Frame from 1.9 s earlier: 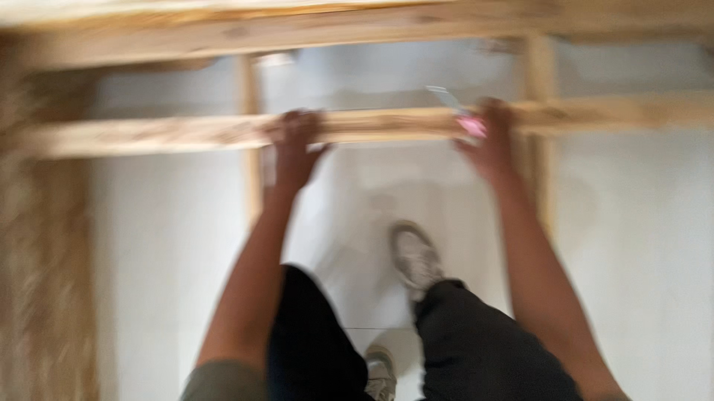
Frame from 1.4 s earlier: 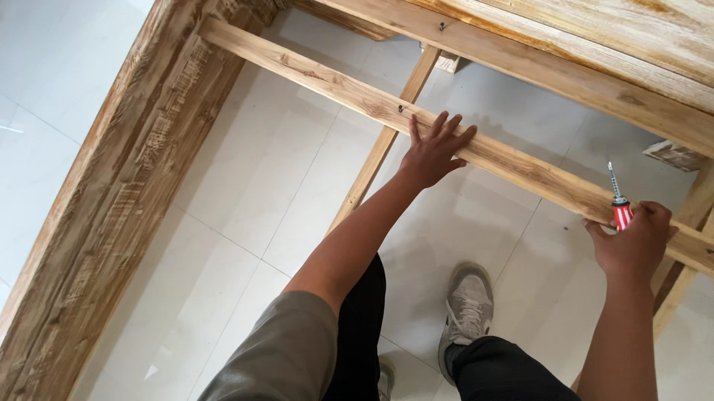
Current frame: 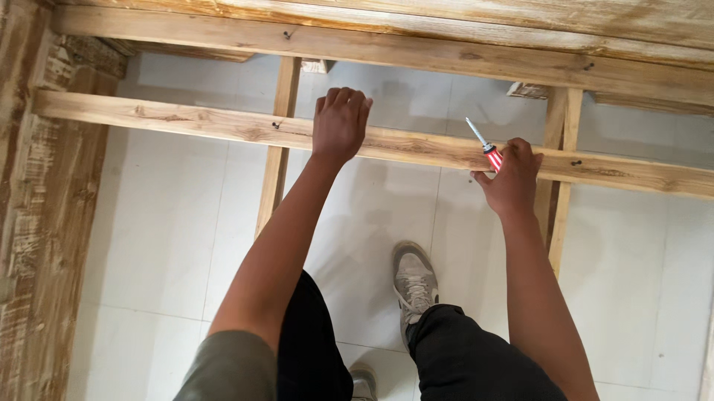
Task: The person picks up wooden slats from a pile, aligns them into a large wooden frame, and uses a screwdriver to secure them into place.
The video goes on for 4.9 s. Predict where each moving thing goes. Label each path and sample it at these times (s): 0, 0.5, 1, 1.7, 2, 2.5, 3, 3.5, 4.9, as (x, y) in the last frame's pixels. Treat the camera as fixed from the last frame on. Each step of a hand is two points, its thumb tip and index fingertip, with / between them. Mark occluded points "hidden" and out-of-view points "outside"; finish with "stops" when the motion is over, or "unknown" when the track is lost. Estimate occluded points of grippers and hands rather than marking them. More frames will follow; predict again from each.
red-and-white striped screwdriver: (490, 151) (490, 150) (489, 151) (489, 152) (516, 176) (581, 249) (562, 247) (560, 240) (643, 153)
left hand: (372, 108)/(363, 110) (370, 113)/(357, 131) (367, 113)/(356, 131) (365, 112)/(355, 133) (367, 114)/(358, 132) (366, 111)/(351, 131) (370, 118)/(346, 139) (373, 112)/(354, 125) (540, 156)/(498, 160)
right hand: (477, 172)/(499, 154) (478, 173)/(498, 157) (476, 172)/(498, 155) (477, 173)/(500, 154) (498, 188)/(516, 191) (565, 245)/(576, 247) (544, 242)/(558, 247) (550, 249)/(552, 248) (662, 155)/(647, 147)

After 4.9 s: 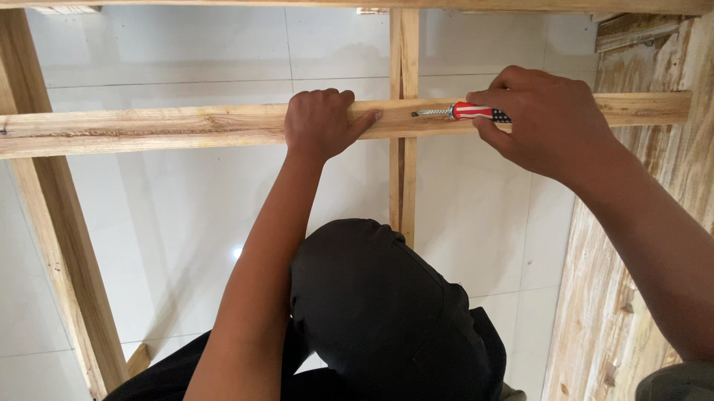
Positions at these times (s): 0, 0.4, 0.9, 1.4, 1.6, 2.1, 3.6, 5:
red-and-white striped screwdriver: (464, 111) (443, 107) (448, 97) (454, 98) (442, 106) (440, 105) (446, 101) (439, 107)
left hand: (377, 113)/(335, 123) (375, 117)/(342, 113) (370, 113)/(346, 102) (373, 114)/(347, 110) (374, 110)/(344, 114) (375, 108)/(343, 115) (374, 110)/(343, 116) (378, 88)/(342, 115)
right hand: (480, 115)/(470, 100) (460, 116)/(463, 111) (458, 101)/(457, 83) (439, 101)/(462, 75) (459, 112)/(472, 83) (463, 115)/(464, 83) (438, 97)/(477, 85) (432, 117)/(466, 70)

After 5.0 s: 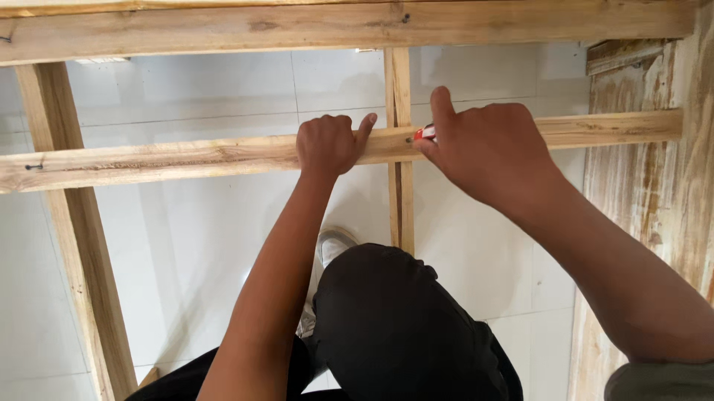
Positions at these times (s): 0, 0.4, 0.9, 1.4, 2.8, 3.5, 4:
red-and-white striped screwdriver: (425, 133) (422, 114) (420, 124) (431, 126) (441, 125) (432, 125) (427, 127)
long pale wooden slat: (229, 156) (236, 156) (240, 158) (251, 154) stops
left hand: (373, 117)/(341, 142) (369, 126)/(345, 135) (362, 130)/(347, 145) (361, 117)/(350, 131) (380, 126)/(368, 135) stops
right hand: (419, 143)/(448, 99) (414, 120)/(448, 85) (440, 132)/(436, 111) (443, 140)/(445, 128) (439, 118)/(463, 143) (440, 132)/(453, 135) (436, 137)/(444, 120)

